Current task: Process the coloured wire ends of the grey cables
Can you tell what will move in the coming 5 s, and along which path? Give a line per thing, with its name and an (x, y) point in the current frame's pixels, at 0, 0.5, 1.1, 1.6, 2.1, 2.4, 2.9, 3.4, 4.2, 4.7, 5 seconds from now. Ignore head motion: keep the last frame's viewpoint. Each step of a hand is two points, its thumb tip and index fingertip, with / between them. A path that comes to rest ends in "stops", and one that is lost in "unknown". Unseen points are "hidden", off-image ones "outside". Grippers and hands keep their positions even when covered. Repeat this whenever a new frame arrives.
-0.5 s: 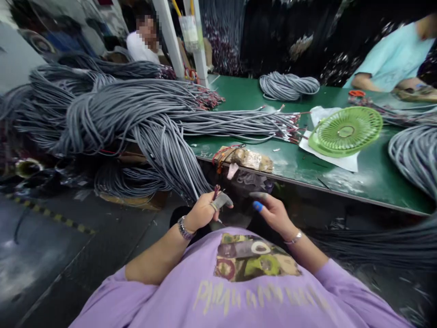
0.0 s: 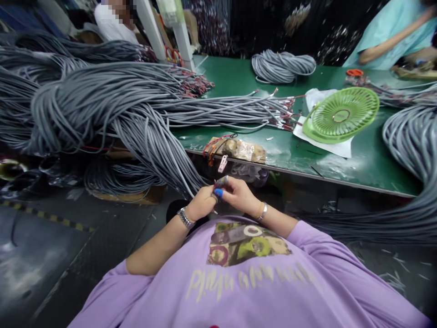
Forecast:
grey cable with coloured wire ends: (214, 190) (219, 189) (218, 188) (216, 187) (214, 187) (214, 185) (212, 184) (215, 184) (217, 181) stops
left hand: (219, 197)/(221, 199) (226, 197)/(223, 201) (225, 190)/(223, 197) (223, 190)/(222, 197) (222, 190)/(220, 198) (219, 186)/(219, 196) (216, 185)/(218, 194) (218, 181)/(215, 190) stops
right hand: (215, 193)/(217, 190) (221, 185)/(226, 183) (219, 183)/(222, 183) (219, 182)/(223, 184) (216, 183)/(219, 182) (217, 181)/(220, 183) (218, 180)/(222, 184) (233, 159)/(226, 172) (229, 151)/(220, 163) (229, 151)/(221, 164) (233, 152)/(218, 164)

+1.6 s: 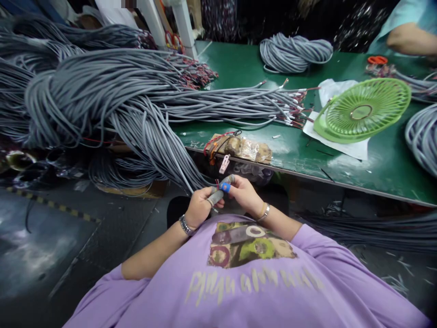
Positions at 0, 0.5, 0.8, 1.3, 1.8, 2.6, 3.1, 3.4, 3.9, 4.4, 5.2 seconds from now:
left hand: (224, 194)/(223, 200) (223, 193)/(221, 201) (220, 189)/(220, 199) (217, 187)/(219, 196) (218, 184)/(215, 193) (220, 182)/(218, 189) stops
right hand: (220, 186)/(224, 187) (216, 186)/(220, 185) (218, 184)/(221, 186) (218, 183)/(224, 186) (236, 160)/(228, 173) (231, 151)/(221, 164) (231, 151)/(223, 164) (236, 151)/(220, 164) (231, 158)/(225, 166) (230, 159)/(231, 170) (236, 151)/(221, 164)

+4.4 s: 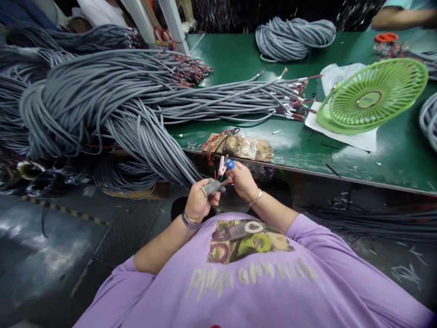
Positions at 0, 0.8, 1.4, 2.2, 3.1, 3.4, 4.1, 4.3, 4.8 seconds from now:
grey cable with coloured wire ends: (216, 184) (219, 185) (216, 183) (216, 183) (220, 198) (221, 195) (214, 191) (213, 189) (210, 187)
left hand: (219, 182)/(218, 190) (221, 184)/(219, 192) (219, 182)/(218, 189) (218, 182)/(217, 190) (229, 202)/(225, 208) (224, 195)/(223, 203) (217, 191)/(220, 199) (216, 188)/(217, 195) (211, 187)/(211, 195)
right hand: (228, 160)/(231, 171) (234, 151)/(220, 165) (229, 159)/(223, 167) (229, 151)/(220, 164) (220, 192)/(223, 192) (227, 191)/(228, 189) (219, 187)/(225, 188) (219, 187)/(225, 188) (229, 178)/(228, 186)

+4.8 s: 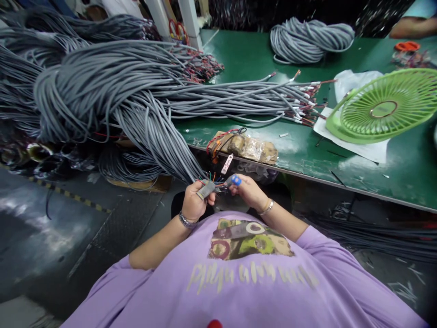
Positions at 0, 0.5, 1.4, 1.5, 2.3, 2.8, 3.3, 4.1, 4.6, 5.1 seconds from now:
left hand: (213, 185)/(212, 192) (218, 182)/(217, 189) (223, 185)/(221, 192) (222, 187)/(219, 194) (223, 182)/(221, 188) stops
right hand: (231, 177)/(230, 186) (233, 159)/(229, 171) (241, 151)/(222, 165) (238, 153)/(221, 167) (234, 151)/(221, 162) (233, 154)/(223, 164) (235, 153)/(224, 165) (232, 155)/(224, 163) (235, 156)/(225, 168) (238, 151)/(224, 164)

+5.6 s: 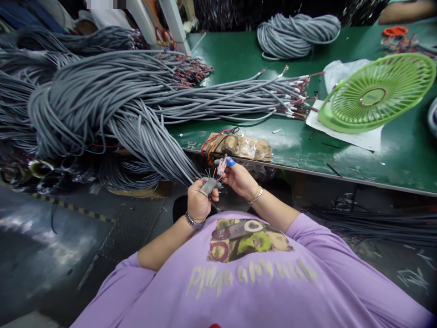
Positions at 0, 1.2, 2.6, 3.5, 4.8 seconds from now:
grey cable with coloured wire ends: (212, 180) (218, 193) (210, 189) (209, 192) (211, 183)
left hand: (215, 179)/(216, 186) (226, 196)/(221, 204) (213, 190)/(215, 196) (215, 194)/(216, 204) (215, 184)/(214, 192)
right hand: (226, 157)/(219, 165) (216, 188)/(221, 188) (221, 180)/(224, 179) (212, 190)/(217, 189) (225, 162)/(220, 172)

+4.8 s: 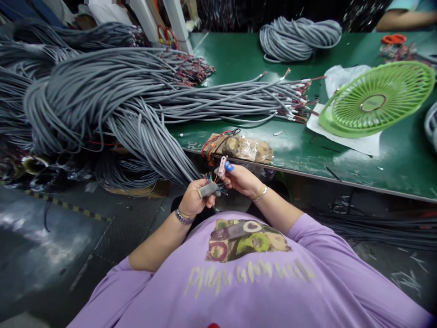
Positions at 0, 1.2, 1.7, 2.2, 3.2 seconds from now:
right hand: (227, 163)/(221, 173) (226, 159)/(220, 168) (228, 158)/(222, 169) (233, 154)/(221, 168) (227, 154)/(220, 166)

